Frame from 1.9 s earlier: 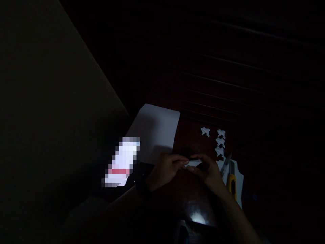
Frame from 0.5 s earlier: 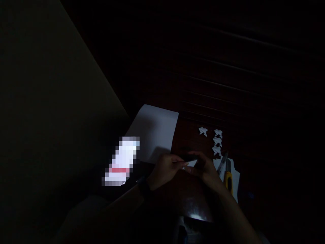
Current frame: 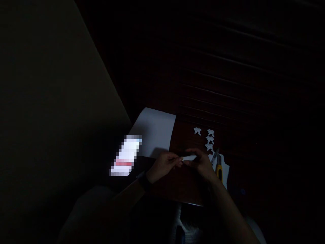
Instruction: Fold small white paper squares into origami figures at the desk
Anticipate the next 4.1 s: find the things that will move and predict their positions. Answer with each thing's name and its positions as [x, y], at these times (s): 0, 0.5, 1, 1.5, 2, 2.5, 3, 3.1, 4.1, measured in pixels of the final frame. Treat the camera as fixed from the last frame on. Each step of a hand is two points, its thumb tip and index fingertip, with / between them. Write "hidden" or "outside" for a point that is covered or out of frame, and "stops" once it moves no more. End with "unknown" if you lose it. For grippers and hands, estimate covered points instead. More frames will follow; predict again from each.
small white folded paper: [188, 158] [189, 184] [184, 194] [181, 200] [174, 201] [182, 203] [184, 220] [183, 219] [185, 223]
left hand: [182, 157]/[183, 162] [186, 179]/[184, 185] [189, 210]/[184, 212] [183, 209]/[180, 208] [173, 207]/[180, 194] [174, 206]/[181, 194] [177, 214]/[184, 200] [178, 217]/[184, 202] [189, 231]/[188, 213]
right hand: [187, 161]/[187, 151] [189, 182]/[189, 169] [186, 197]/[189, 182] [195, 205]/[186, 200] [185, 206]/[181, 195] [190, 212]/[189, 190] [197, 238]/[190, 212] [197, 236]/[190, 211] [194, 217]/[193, 210]

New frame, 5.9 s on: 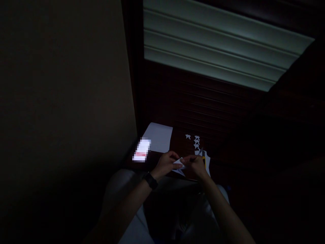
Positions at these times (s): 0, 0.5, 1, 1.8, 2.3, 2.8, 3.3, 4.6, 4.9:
left hand: [183, 166]/[179, 159] [183, 168]/[180, 160] [183, 168]/[182, 161] [182, 164]/[180, 166] [182, 163]/[182, 161] [182, 161]/[182, 159] [182, 159]/[181, 162] [182, 171]/[180, 165] [181, 166]/[180, 161]

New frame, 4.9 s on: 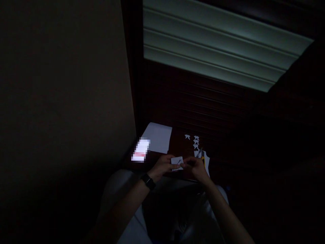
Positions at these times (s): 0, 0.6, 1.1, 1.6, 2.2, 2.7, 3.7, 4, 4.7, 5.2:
small white folded paper: [177, 163] [178, 164] [178, 163] [179, 162] [182, 162] [187, 167] [189, 162] stops
left hand: [180, 166]/[179, 161] [180, 167]/[180, 157] [180, 166]/[180, 157] [181, 165]/[182, 159] [184, 169]/[185, 159] [183, 171]/[183, 158] [186, 163]/[185, 162] stops
right hand: [183, 164]/[183, 163] [184, 165]/[184, 161] [185, 165]/[183, 165] [188, 167]/[182, 164] [185, 164]/[188, 162] [185, 168]/[183, 159] [189, 163]/[189, 161] [191, 162]/[188, 163] [186, 165]/[186, 163] [187, 165]/[185, 160]

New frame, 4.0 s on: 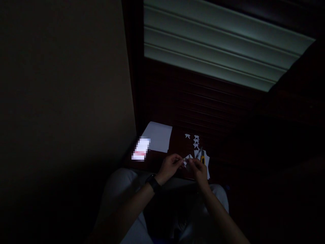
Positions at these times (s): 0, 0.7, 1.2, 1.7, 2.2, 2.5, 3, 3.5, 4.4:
right hand: [191, 161]/[188, 162] [187, 164]/[186, 162] [187, 164]/[185, 159] [187, 165]/[185, 159] [187, 164]/[186, 159] [188, 163]/[187, 158] [188, 163]/[187, 158] stops

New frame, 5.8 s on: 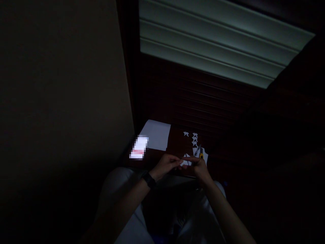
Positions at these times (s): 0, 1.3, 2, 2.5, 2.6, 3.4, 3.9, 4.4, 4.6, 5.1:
left hand: [183, 161]/[184, 165] [180, 160]/[180, 162] [180, 162]/[181, 163] [182, 165]/[182, 165] [182, 164]/[182, 165] [183, 164]/[182, 164] [184, 164]/[182, 164] [184, 168]/[181, 170] stops
right hand: [185, 165]/[183, 157] [184, 163]/[181, 160] [185, 165]/[181, 161] [186, 165]/[182, 161] [186, 165]/[182, 161] [184, 161]/[187, 150] [185, 159]/[189, 150] [184, 162]/[186, 153] stops

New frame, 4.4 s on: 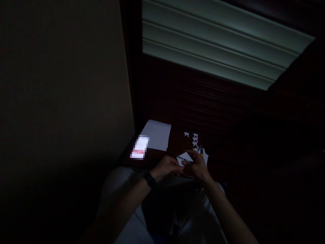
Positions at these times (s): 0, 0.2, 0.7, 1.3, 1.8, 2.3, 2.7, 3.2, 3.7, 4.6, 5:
left hand: [184, 168]/[181, 170] [183, 167]/[181, 169] [183, 167]/[181, 169] [182, 165]/[180, 167] [183, 162]/[180, 165] [185, 164]/[183, 167] [186, 166]/[184, 169] [184, 164]/[183, 167] [182, 160]/[181, 162] [181, 159]/[180, 158] [180, 160]/[180, 159]

